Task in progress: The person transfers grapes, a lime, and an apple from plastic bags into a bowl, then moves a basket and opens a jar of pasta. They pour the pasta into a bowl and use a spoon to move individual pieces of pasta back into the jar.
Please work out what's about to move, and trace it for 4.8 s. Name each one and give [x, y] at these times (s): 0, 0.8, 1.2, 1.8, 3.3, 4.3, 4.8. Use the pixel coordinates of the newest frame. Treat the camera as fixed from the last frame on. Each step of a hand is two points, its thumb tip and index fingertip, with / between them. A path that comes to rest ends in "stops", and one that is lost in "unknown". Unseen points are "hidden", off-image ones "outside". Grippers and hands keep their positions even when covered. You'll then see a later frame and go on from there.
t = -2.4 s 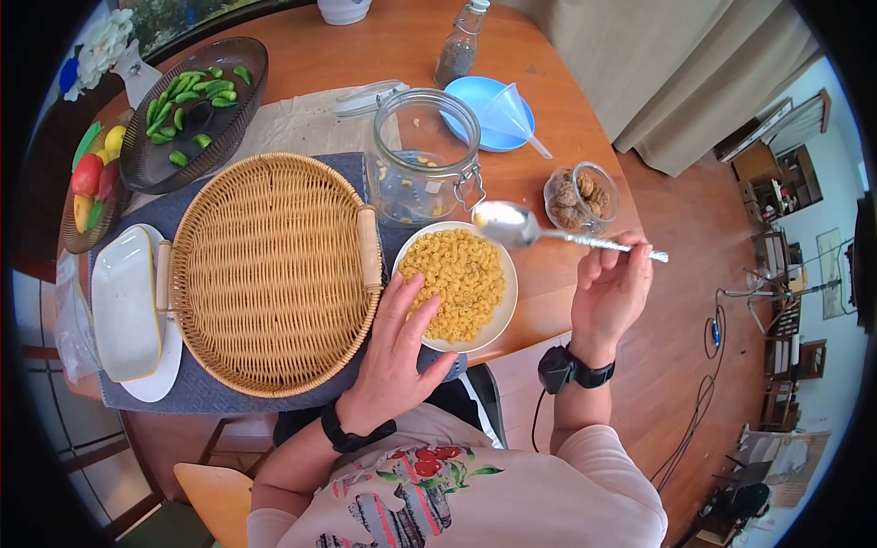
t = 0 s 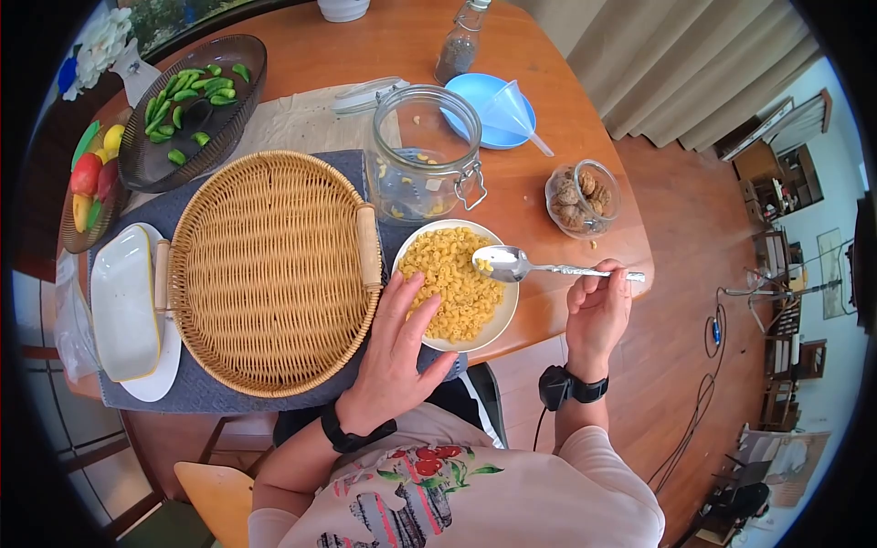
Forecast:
long metal spoon: [540, 269] [545, 267] [548, 269] [540, 142] [541, 264] [553, 172] [553, 258]
right hand: [627, 270]/[605, 267] [632, 269]/[609, 268] [633, 270]/[611, 268] [642, 199]/[609, 172] [624, 279]/[596, 273] [660, 229]/[629, 209] [654, 270]/[626, 262]

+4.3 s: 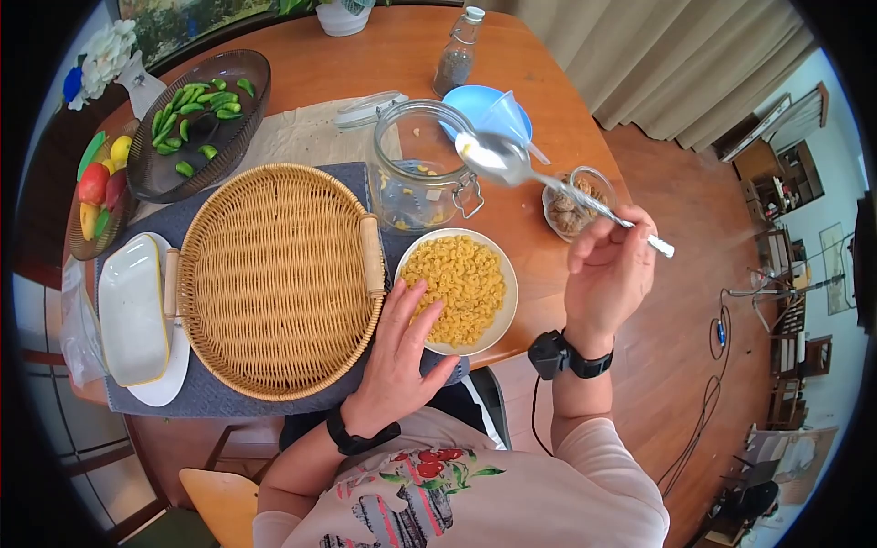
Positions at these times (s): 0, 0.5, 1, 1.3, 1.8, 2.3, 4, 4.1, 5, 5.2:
long metal spoon: [545, 179] [549, 263] [529, 270] [527, 275] [553, 196] [558, 220] [530, 292] [535, 286] [554, 236] [545, 270]
right hand: [651, 230]/[620, 213] [648, 272]/[620, 264] [614, 272]/[588, 267] [610, 267]/[585, 268] [659, 233]/[630, 220] [656, 263]/[628, 245] [617, 277]/[590, 280] [626, 275]/[600, 276] [664, 258]/[631, 248] [640, 265]/[608, 265]

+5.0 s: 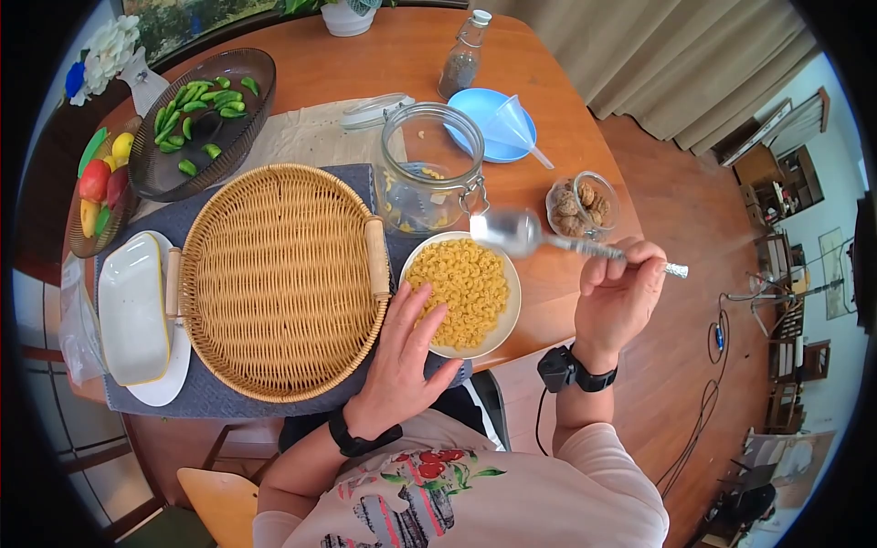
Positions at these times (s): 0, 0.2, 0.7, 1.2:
long metal spoon: [559, 241] [549, 274] [548, 289] [546, 295]
right hand: [667, 264]/[635, 254] [643, 271]/[612, 271] [632, 293]/[603, 290] [628, 296]/[600, 295]

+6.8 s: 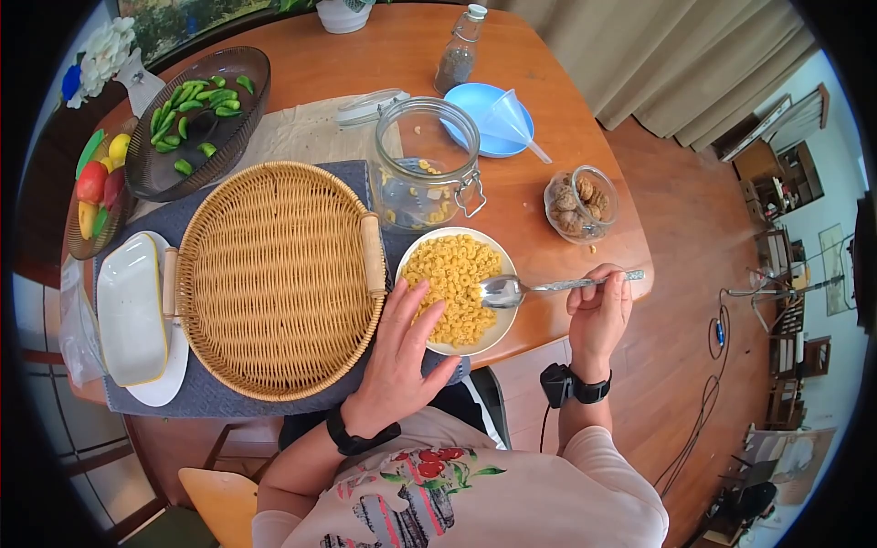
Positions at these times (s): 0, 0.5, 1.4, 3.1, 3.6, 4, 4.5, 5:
long metal spoon: [540, 288] [547, 287] [536, 141] [532, 279] [531, 282] [544, 282] [543, 176] [553, 231]
right hand: [624, 273]/[597, 277] [633, 272]/[607, 275] [637, 202]/[601, 170] [616, 284]/[589, 279] [615, 277]/[588, 275] [633, 278]/[606, 278] [641, 228]/[607, 203] [652, 274]/[624, 257]

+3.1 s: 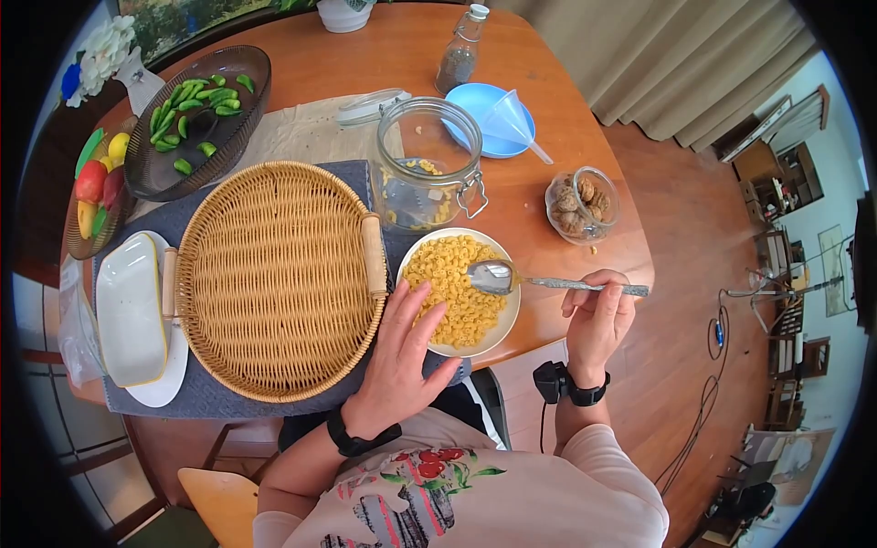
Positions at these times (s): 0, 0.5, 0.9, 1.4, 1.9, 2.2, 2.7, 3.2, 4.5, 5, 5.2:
long metal spoon: [534, 281] [533, 283] [546, 284] [547, 178] [556, 233] [545, 286] [531, 298] [521, 291] [460, 304] stops
right hand: [618, 285]/[590, 280] [617, 278]/[589, 276] [634, 279]/[608, 279] [643, 230]/[610, 204] [654, 275]/[626, 259] [635, 287]/[606, 283] [610, 281]/[582, 284] [594, 271]/[569, 270] [492, 309]/[490, 290] [478, 309]/[477, 291] [476, 307]/[479, 293]

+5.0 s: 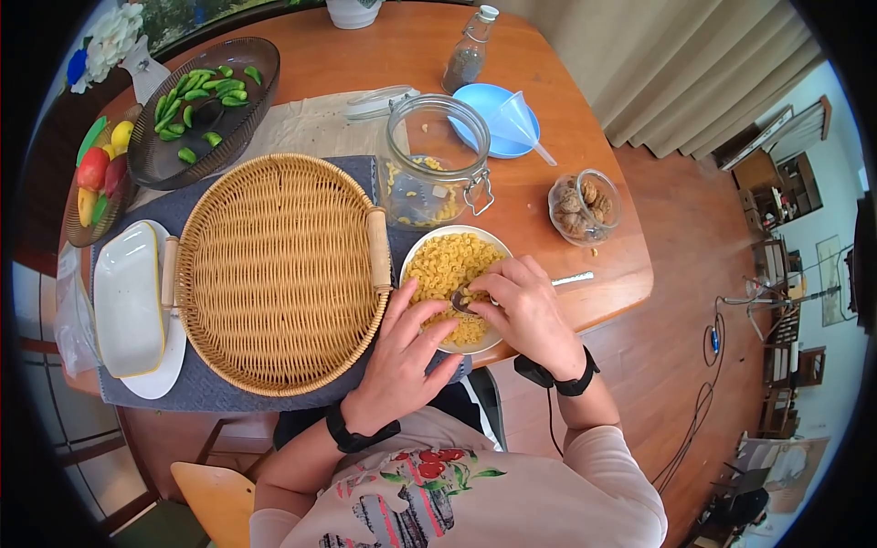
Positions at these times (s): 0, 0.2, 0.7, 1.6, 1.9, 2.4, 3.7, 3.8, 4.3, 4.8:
small yellow pasta piece: hidden hidden hidden hidden [522, 303] [502, 339] [483, 343] [483, 345] stops
right hand: [481, 306]/[481, 288] [479, 305]/[483, 291] [474, 302]/[474, 290] [479, 304]/[477, 295] [528, 307]/[521, 297] [514, 335]/[501, 327] [490, 354]/[495, 333] [486, 356]/[492, 336] [492, 355]/[501, 341] [486, 365]/[497, 349]

